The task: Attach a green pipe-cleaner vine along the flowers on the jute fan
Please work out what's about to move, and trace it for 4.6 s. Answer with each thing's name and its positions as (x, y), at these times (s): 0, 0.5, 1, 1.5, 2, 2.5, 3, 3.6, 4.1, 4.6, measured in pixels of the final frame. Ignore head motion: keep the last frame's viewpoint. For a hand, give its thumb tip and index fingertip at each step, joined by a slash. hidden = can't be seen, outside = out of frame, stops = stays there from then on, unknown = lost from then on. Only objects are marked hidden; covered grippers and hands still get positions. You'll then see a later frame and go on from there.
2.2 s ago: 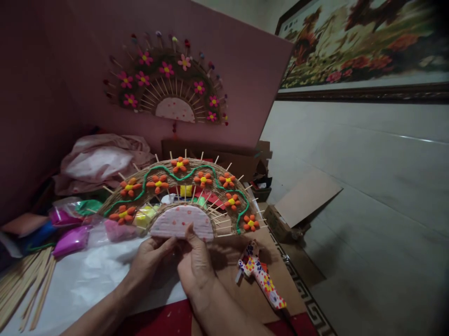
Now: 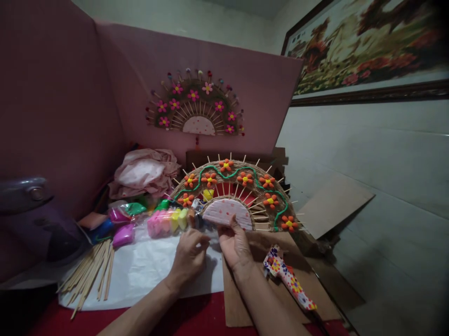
left hand: (207, 243)/(210, 246) (212, 248)/(212, 256) (219, 205)/(220, 186) (217, 199)/(214, 180) (217, 199)/(215, 180) (215, 199)/(213, 181) (212, 196)/(207, 180) (209, 193)/(207, 180) (202, 188)/(201, 181) (203, 190)/(206, 182)
right hand: (231, 213)/(232, 211) (229, 214)/(232, 212) (225, 216)/(224, 207) (224, 217)/(223, 210) (222, 218)/(221, 209) (221, 218)/(222, 210) stops

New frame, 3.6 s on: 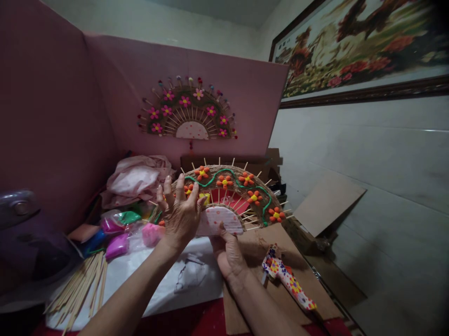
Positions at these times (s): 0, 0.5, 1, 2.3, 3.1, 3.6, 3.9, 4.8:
left hand: (203, 198)/(201, 184) (196, 193)/(195, 186) (197, 194)/(200, 187) (174, 180)/(172, 176) (191, 195)/(177, 175) (191, 195)/(181, 182) (186, 191)/(181, 183) (181, 187)/(178, 180)
right hand: (216, 223)/(220, 215) (216, 224)/(217, 217) (216, 224)/(219, 216) (228, 217)/(229, 214) stops

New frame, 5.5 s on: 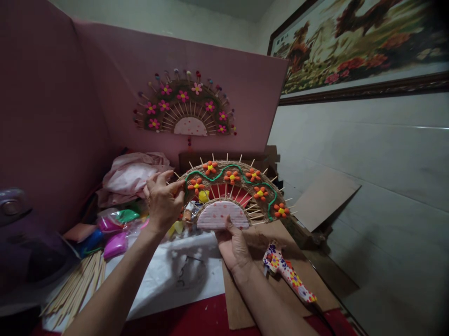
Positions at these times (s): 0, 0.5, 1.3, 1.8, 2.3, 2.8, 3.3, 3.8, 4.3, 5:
jute fan with orange flowers and green vine: (223, 192) (223, 193) (223, 193) (223, 193) (223, 193) (223, 193) (222, 193) (223, 192) (221, 193) (213, 195)

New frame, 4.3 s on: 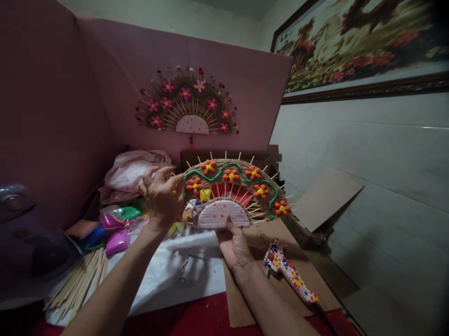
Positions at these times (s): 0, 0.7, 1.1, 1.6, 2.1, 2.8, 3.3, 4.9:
left hand: (184, 181)/(185, 179) (178, 178)/(181, 180) (182, 187)/(191, 182) (186, 188)/(190, 182) (188, 187)/(194, 183) (187, 190)/(198, 184) (193, 191)/(205, 184) (206, 191)/(203, 198)
right hand: (227, 214)/(228, 210) (221, 218)/(225, 210) (221, 219)/(225, 209) (222, 217)/(225, 209) (222, 218)/(225, 210) (222, 217)/(223, 209) (218, 219)/(221, 210) (226, 212)/(226, 209)

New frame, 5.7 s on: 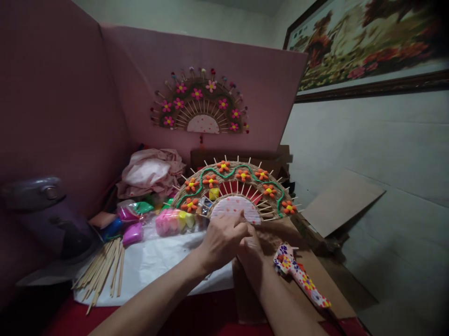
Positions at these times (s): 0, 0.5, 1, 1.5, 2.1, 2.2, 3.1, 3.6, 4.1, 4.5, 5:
left hand: (246, 229)/(243, 236) (194, 208)/(192, 212) (179, 201)/(183, 209) (180, 203)/(185, 210) (175, 201)/(180, 206) (175, 202)/(178, 204) (175, 201)/(174, 203) (178, 203)/(177, 205) (178, 204)/(177, 207) (172, 203)/(173, 204) (178, 204)/(165, 198)

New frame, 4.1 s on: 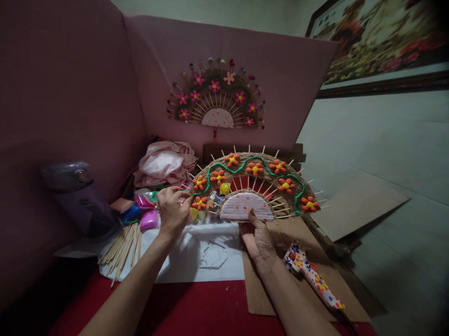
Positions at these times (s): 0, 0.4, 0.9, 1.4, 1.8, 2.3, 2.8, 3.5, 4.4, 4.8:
left hand: (192, 195)/(191, 198) (187, 193)/(188, 194) (193, 195)/(180, 188) (194, 194)/(185, 187) (194, 199)/(185, 188) (192, 193)/(186, 187) (193, 194)/(186, 188) (194, 195)/(187, 188) (209, 177)/(208, 164) (213, 179)/(216, 169)
right hand: (250, 207)/(254, 201) (251, 206)/(254, 201) (250, 207)/(254, 201) (250, 207)/(253, 201) (249, 207)/(252, 202) (249, 207)/(251, 202) (249, 207)/(251, 202) (249, 207)/(252, 202) (257, 203)/(257, 202) (260, 202)/(262, 200)

